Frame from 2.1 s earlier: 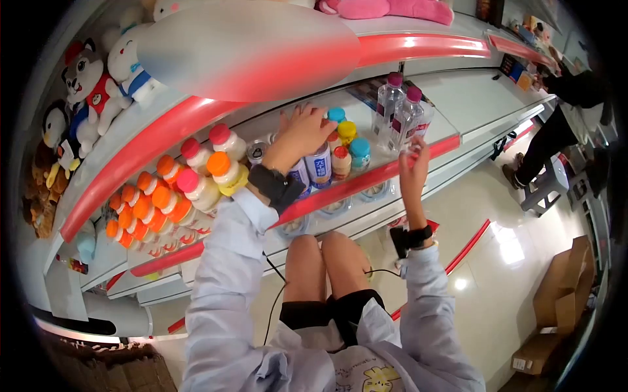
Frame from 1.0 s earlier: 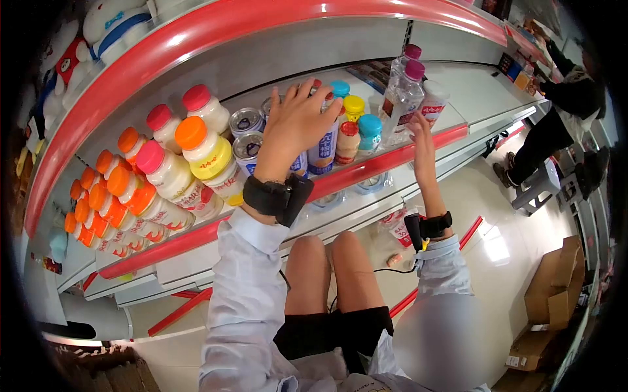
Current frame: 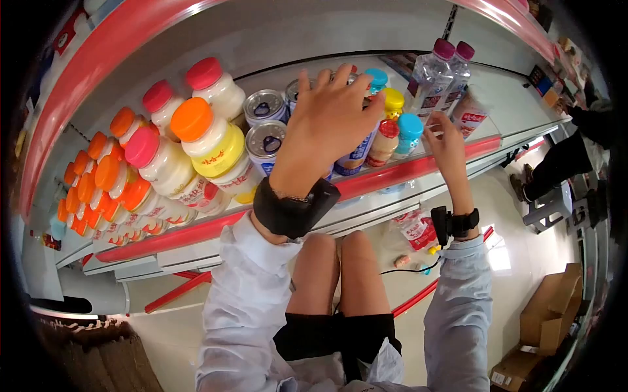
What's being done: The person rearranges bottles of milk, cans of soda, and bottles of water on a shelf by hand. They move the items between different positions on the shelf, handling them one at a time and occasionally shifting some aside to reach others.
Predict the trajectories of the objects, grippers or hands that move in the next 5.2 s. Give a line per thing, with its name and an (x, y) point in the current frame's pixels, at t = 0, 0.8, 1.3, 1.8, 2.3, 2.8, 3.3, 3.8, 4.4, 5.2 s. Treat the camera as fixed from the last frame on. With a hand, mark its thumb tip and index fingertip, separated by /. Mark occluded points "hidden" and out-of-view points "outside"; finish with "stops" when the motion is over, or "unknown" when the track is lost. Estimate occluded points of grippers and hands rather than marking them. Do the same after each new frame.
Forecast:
clear water bottle with purple cap: (451, 84) (450, 81) (456, 104) (452, 104) (451, 104) stops
white milk bottle with red label: (471, 113) (471, 113) (471, 113) (477, 112) (477, 113) (475, 117) (461, 125) (458, 120) (462, 120) (464, 171)
left hand: (376, 99)/(364, 78) (372, 101)/(364, 80) (373, 100)/(365, 80) (373, 100)/(363, 81) (374, 100)/(363, 82) (374, 100)/(363, 81) (374, 99)/(363, 82) (374, 100)/(366, 84) (374, 96)/(363, 81) (108, 257)/(85, 255)
right hand: (424, 128)/(431, 114) (427, 108)/(450, 102) (426, 135)/(453, 131) (456, 120)/(448, 112) (465, 111)/(451, 105) (463, 119)/(473, 109) (449, 143)/(453, 121) (442, 135)/(463, 119) (446, 140)/(462, 121) (290, 259)/(272, 257)

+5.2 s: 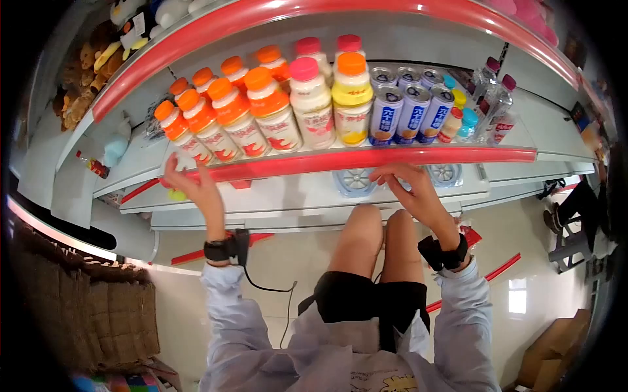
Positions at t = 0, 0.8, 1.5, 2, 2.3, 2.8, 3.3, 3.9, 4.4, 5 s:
clear water bottle with purple cap: (494, 108) (494, 108) (494, 108) (494, 108) (494, 108) (494, 108) (494, 108) (498, 103) (505, 100) (500, 98)
white milk bottle with red label: (502, 126) (499, 120) (506, 122) (513, 117) (515, 112) (517, 124) (516, 119) (524, 104) (524, 104) (510, 111)
left hand: (200, 162)/(174, 153) (208, 148)/(181, 137) (277, 156)/(255, 129) (384, 38)/(377, 28) (382, 46)/(367, 48) (380, 44)/(370, 42) stops
right hand: (388, 179)/(377, 174) (479, 146)/(487, 128) (491, 134)/(511, 123) (499, 130)/(518, 121) (502, 125)/(518, 118) (505, 138)/(517, 128) (516, 136)/(527, 127) (489, 108)/(510, 103) (496, 103)/(516, 99) (508, 94)/(525, 90)

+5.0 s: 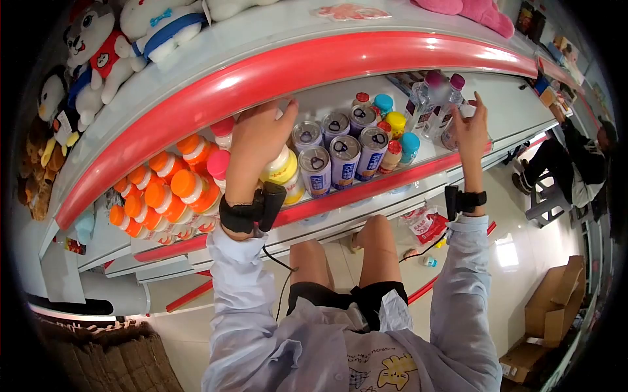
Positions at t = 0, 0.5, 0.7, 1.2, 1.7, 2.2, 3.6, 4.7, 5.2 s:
clear water bottle with purple cap: (446, 106) (446, 106) (446, 106) (447, 106) (448, 101) (450, 99) (462, 120) (465, 125) (457, 126)
clear water bottle with purple cap: (422, 102) (422, 102) (422, 102) (422, 102) (422, 102) (422, 100) (445, 101) stops
white milk bottle with red label: (455, 129) (460, 126) (463, 121) (465, 119) (465, 119) (465, 119) (473, 127) (473, 137) hidden
right hand: (452, 107)/(473, 96) (457, 130)/(474, 107) (458, 123)/(475, 103) (432, 134)/(449, 124) (432, 128)/(448, 122) (414, 121)/(431, 110) (461, 135)/(470, 125) (489, 119)/(481, 116) (458, 82)/(467, 72)

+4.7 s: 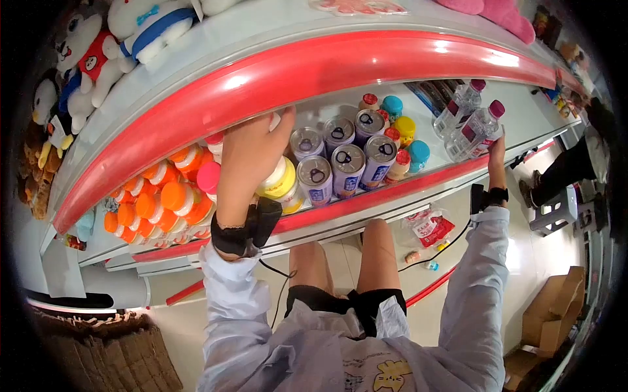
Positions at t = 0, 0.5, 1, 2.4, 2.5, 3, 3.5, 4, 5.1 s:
small bottle with blue cap: (417, 156) (417, 156) (417, 156) (443, 151) (440, 151) hidden hidden hidden hidden
small bottle with yellow cap: (403, 130) (403, 130) (403, 130) (403, 130) (403, 130) (417, 132) (425, 132) (428, 130) hidden
small bottle with blue cap: (391, 109) (391, 109) (391, 109) (391, 109) (391, 109) (391, 109) (391, 109) (391, 109) (412, 111)
right hand: (501, 127)/(493, 123) (475, 90)/(485, 79) (476, 87)/(483, 78) (446, 153)/(451, 136) (438, 152)/(442, 132) (421, 132)/(425, 118) (427, 129)/(434, 120) (427, 129)/(430, 113) (419, 112)/(417, 95)

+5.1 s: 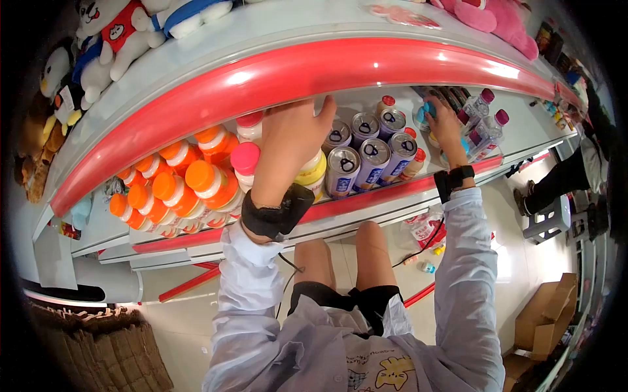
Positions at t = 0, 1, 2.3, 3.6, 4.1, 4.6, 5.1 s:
small bottle with blue cap: (424, 115) (467, 136) (428, 106) (438, 115) stops
small beige drink bottle with red cap: (414, 164) (414, 164) (414, 164) (435, 157) (443, 157) (439, 162) (439, 162)
small beige drink bottle with red cap: (409, 135) (409, 135) (409, 135) (409, 135) (409, 135) (427, 139) (431, 140)
left hand: (332, 100)/(320, 83) (329, 103)/(320, 93) stops
right hand: (430, 116)/(429, 100) (473, 131)/(477, 118) (428, 103)/(437, 88) (440, 156)/(444, 143) (445, 150)/(453, 134) (433, 134)/(435, 122) (441, 136)/(444, 123)

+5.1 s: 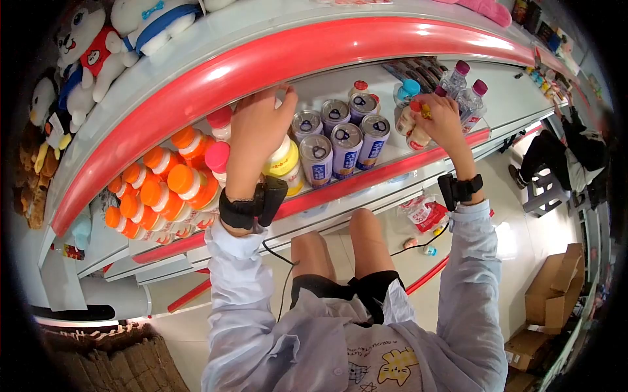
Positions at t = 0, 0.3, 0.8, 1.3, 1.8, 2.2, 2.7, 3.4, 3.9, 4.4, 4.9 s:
small beige drink bottle with red cap: (375, 101) (375, 101) (375, 101) (375, 101) (375, 101) (379, 102) (396, 103) (399, 104) (398, 107) stops
small beige drink bottle with red cap: (358, 90) (358, 90) (358, 90) (358, 90) (358, 90) (358, 90) (358, 90) (358, 90) (363, 89) (390, 90) (388, 90)
right hand: (417, 113)/(419, 100) (427, 132)/(429, 118) (426, 115)/(429, 101) (414, 111)/(414, 102) (413, 111)/(412, 102) (388, 109)/(385, 93) (400, 95)/(402, 86) (407, 99)/(406, 88) (364, 92)/(362, 79) (396, 83)/(397, 73) (394, 86)/(393, 74)

